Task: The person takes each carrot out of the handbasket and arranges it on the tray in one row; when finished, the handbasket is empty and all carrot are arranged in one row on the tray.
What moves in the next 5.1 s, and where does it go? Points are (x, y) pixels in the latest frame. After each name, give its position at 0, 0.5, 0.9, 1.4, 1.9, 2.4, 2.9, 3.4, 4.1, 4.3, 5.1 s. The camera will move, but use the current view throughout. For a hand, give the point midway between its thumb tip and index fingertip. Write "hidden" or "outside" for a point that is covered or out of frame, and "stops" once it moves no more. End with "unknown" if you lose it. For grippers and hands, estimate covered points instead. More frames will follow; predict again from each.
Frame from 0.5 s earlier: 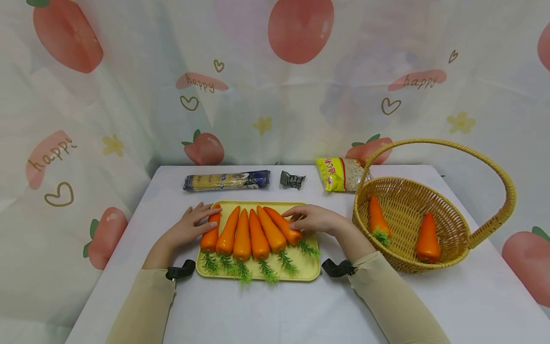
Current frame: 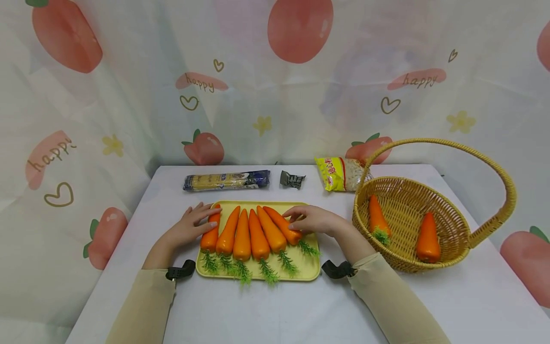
orange carrot with green leaves: (377, 217) (377, 217) (377, 217) (377, 217) (377, 217) (377, 217) (376, 216) (374, 219) (375, 211) (378, 208) (373, 201)
right hand: (295, 221) (304, 213) (338, 201) (391, 190) (394, 194) (393, 198) (385, 205) (380, 208) (383, 208) (387, 203) (383, 194)

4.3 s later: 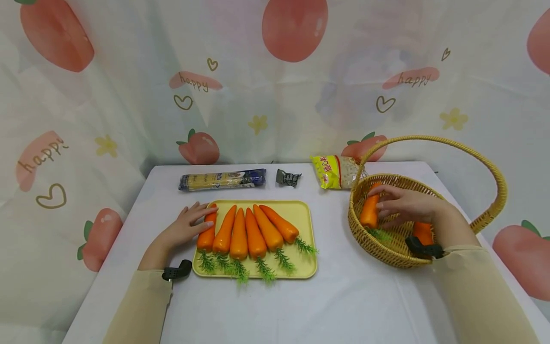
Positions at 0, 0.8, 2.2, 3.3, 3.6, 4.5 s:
orange carrot with green leaves: (371, 207) (366, 200) (374, 205) (315, 213) (304, 213) (295, 218)
right hand: (382, 202) (378, 193) (383, 187) (321, 200) (310, 202) (300, 208)

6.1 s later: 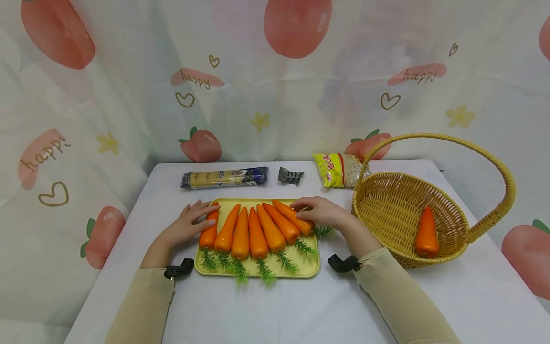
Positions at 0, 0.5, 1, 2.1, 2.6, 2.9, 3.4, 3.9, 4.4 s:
orange carrot without leaves: (427, 235) (427, 235) (427, 235) (423, 236) (397, 222) (392, 218) (373, 214) stops
right hand: (302, 210) (323, 199) (390, 189) (411, 200) (407, 198) (402, 200) (389, 196) (380, 202) (381, 204)

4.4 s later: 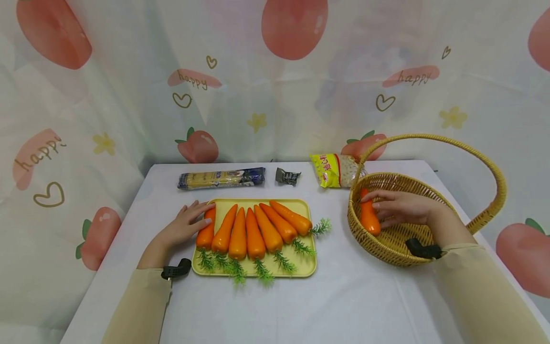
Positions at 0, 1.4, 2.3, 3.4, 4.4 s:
orange carrot without leaves: (369, 214) (384, 204) (339, 212) (271, 220) (267, 231)
right hand: (377, 204) (386, 193) (342, 194) (274, 203) (264, 214)

